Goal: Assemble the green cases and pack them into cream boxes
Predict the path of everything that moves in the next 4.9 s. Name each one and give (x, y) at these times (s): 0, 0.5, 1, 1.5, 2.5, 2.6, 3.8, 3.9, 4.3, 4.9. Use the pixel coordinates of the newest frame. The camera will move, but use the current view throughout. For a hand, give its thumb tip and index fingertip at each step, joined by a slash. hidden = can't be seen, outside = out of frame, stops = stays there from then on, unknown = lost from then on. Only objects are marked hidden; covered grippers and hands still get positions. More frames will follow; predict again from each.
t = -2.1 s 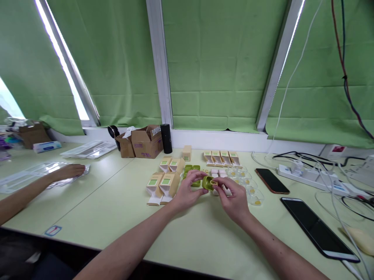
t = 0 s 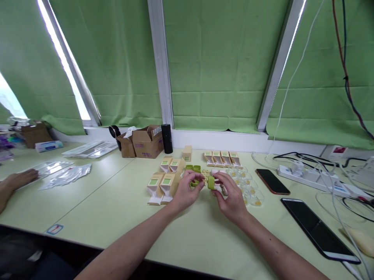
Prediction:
left hand: (205, 182)/(204, 180) (206, 184)/(204, 186) (205, 183)/(204, 187) (206, 183)/(204, 186) (204, 182)/(203, 187) (204, 182)/(203, 187) (208, 191)/(210, 174) (208, 190)/(210, 175) stops
right hand: (216, 189)/(212, 176) (215, 190)/(211, 178) (214, 190)/(211, 179) (216, 190)/(211, 179) (215, 189)/(212, 178) (214, 189)/(212, 178) (217, 190)/(210, 181) (217, 190)/(209, 183) stops

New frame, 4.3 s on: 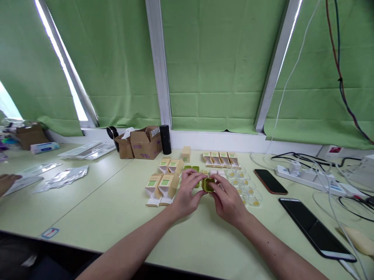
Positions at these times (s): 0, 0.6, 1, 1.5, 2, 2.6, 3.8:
green plastic case: (209, 185) (208, 184) (208, 183) (213, 179) (209, 185) (197, 173) (198, 175)
white plastic insert: hidden hidden hidden (215, 191) (215, 191) (215, 191) (215, 178)
left hand: (205, 190)/(208, 177) (205, 190)/(208, 177) (206, 189)/(208, 177) (202, 189)/(205, 173) (201, 187)/(209, 179) (201, 181)/(196, 168) (202, 185)/(199, 169)
right hand: (214, 191)/(206, 182) (214, 191)/(206, 184) (215, 190)/(204, 185) (216, 180)/(215, 182) (216, 180)/(214, 188) (219, 188)/(215, 184) (221, 176)/(217, 180)

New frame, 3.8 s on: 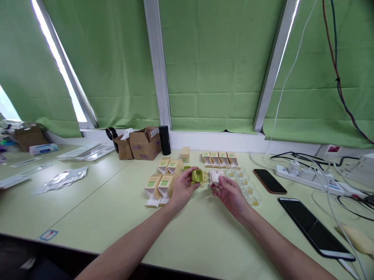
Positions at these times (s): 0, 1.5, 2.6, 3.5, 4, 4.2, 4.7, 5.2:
green plastic case: (198, 176) (201, 181) (205, 186) (203, 180) stops
small yellow ring clip: (190, 178) (194, 184) (197, 186) hidden hidden hidden hidden hidden
white plastic insert: (214, 178) (212, 181) (211, 185) (208, 182) (208, 185) (208, 186) (205, 184) (204, 185)
left hand: (202, 185)/(198, 170) (202, 189)/(203, 174) (206, 192)/(206, 180) (204, 184)/(205, 174) (208, 185)/(214, 181) (208, 185)/(211, 178) (206, 183)/(207, 175) (205, 182)/(205, 175)
right hand: (220, 177)/(216, 180) (214, 183)/(213, 176) (210, 184)/(209, 182) (211, 187)/(211, 179) (212, 190)/(205, 179) (211, 189)/(204, 179) stops

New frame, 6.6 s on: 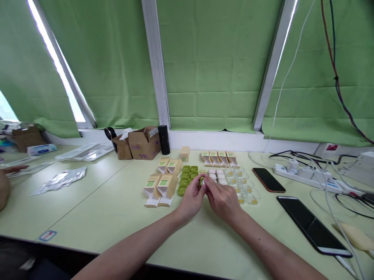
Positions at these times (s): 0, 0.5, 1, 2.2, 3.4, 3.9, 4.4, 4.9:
green plastic case: (201, 182) (201, 179) (209, 179) (193, 168) (196, 167) (202, 172) (204, 173) (204, 173)
white plastic insert: hidden (206, 183) (213, 176) (200, 167) (200, 170) (205, 175) (207, 176) (207, 177)
clear plastic cover: hidden hidden hidden (238, 193) (210, 179) stops
left hand: (208, 184)/(206, 175) (204, 180)/(205, 173) (201, 185)/(208, 173) (196, 167)/(197, 168) (196, 168)/(198, 170) (201, 171)/(202, 171) (204, 173)/(203, 171) (206, 175)/(204, 171)
right hand: (208, 187)/(201, 178) (209, 188)/(208, 174) (214, 177)/(214, 174) (243, 195)/(238, 192) (209, 179)/(214, 170) stops

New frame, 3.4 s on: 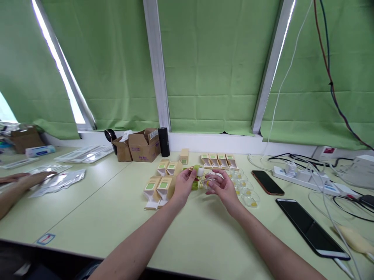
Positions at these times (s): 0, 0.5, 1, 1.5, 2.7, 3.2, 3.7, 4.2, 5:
green plastic case: (196, 170) (202, 174) (204, 175) (204, 176) (207, 178) (210, 176) (210, 177) (207, 179) (206, 197)
small yellow ring clip: hidden (196, 170) (198, 172) (199, 173) hidden (203, 183) (203, 183) (202, 177) (206, 194)
white plastic insert: (200, 172) (205, 177) (207, 178) (207, 179) hidden (213, 177) (214, 177) (212, 181) hidden
clear plastic cover: (210, 181) (210, 182) (211, 183) (211, 183) (209, 184) (213, 179) (213, 179) (211, 182) (206, 205)
left hand: (196, 170)/(198, 172) (202, 173)/(202, 173) (204, 175)/(203, 173) (206, 177)/(204, 173) (209, 182)/(206, 176) (200, 175)/(201, 172) (202, 175)/(201, 173) (214, 187)/(206, 171) (207, 208)/(211, 195)
right hand: (209, 181)/(213, 172) (208, 181)/(214, 172) (208, 181)/(214, 173) (208, 181)/(214, 173) (210, 181)/(210, 174) (217, 175)/(213, 175) (217, 175)/(215, 174) (211, 182)/(217, 170) (222, 174)/(222, 172)

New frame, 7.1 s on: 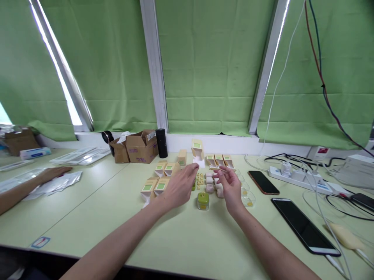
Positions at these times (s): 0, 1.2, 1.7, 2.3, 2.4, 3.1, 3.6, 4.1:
cream box with green label: (198, 151) (207, 178) (196, 176) (198, 174) (199, 175) (203, 176) stops
left hand: (191, 183)/(202, 170) (198, 180)/(201, 173) (197, 183)/(192, 169) (193, 173)/(188, 165) (193, 174)/(188, 166) (200, 184)/(199, 173) stops
right hand: (218, 170)/(220, 168) (214, 182)/(218, 166) (214, 182)/(216, 169) (209, 185)/(207, 171) (208, 185)/(205, 173) (210, 181)/(207, 171) (207, 184)/(206, 173) (207, 183)/(207, 173)

